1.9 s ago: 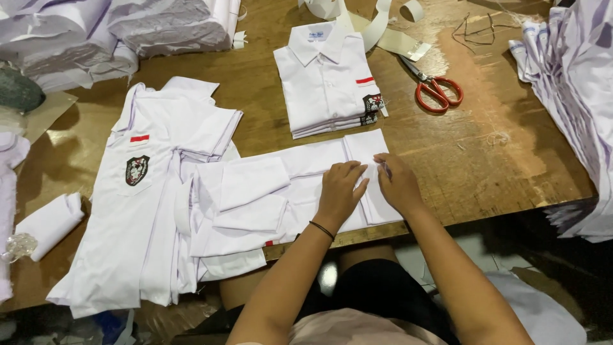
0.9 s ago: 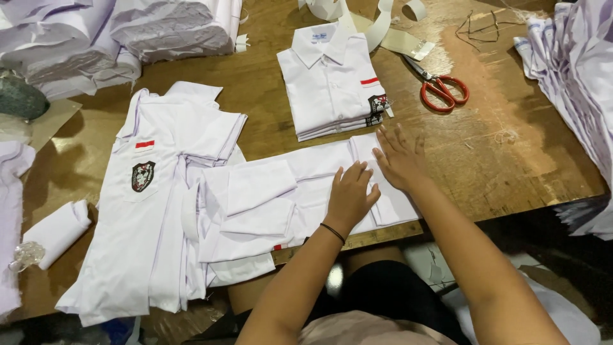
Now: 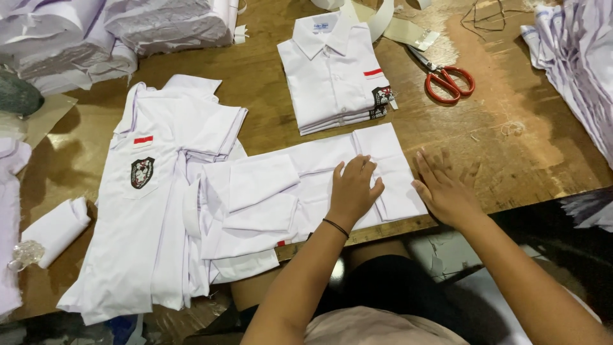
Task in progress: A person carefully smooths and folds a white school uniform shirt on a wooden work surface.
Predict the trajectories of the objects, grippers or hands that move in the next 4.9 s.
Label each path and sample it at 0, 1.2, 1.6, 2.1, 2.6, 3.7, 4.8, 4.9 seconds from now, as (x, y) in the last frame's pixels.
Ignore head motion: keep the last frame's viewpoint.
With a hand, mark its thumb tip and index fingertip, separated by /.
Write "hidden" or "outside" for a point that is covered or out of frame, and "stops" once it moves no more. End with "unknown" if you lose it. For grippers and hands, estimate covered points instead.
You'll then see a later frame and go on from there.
left hand: (379, 178)/(374, 166) (363, 173)/(375, 167) (362, 174)/(374, 166) (362, 173)/(374, 166) (363, 172)/(373, 166) (387, 186)/(383, 175) stops
right hand: (411, 181)/(416, 156) (377, 197)/(373, 170) (391, 224)/(380, 199) (419, 215)/(402, 208) (383, 218)/(376, 195) (366, 125)/(363, 143) (366, 127)/(368, 148) (365, 124)/(363, 141)

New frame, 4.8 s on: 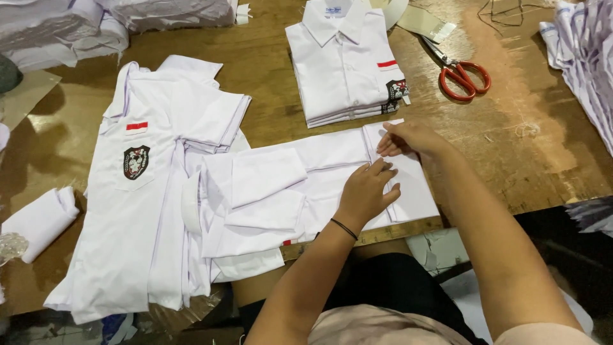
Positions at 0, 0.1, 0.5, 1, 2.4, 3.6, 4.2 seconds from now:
right hand: (381, 121)/(381, 144) (379, 118)/(376, 136) (377, 110)/(374, 114) (368, 132)/(372, 124) (369, 118)/(370, 119) (386, 167)/(377, 152) (395, 130)/(399, 116)

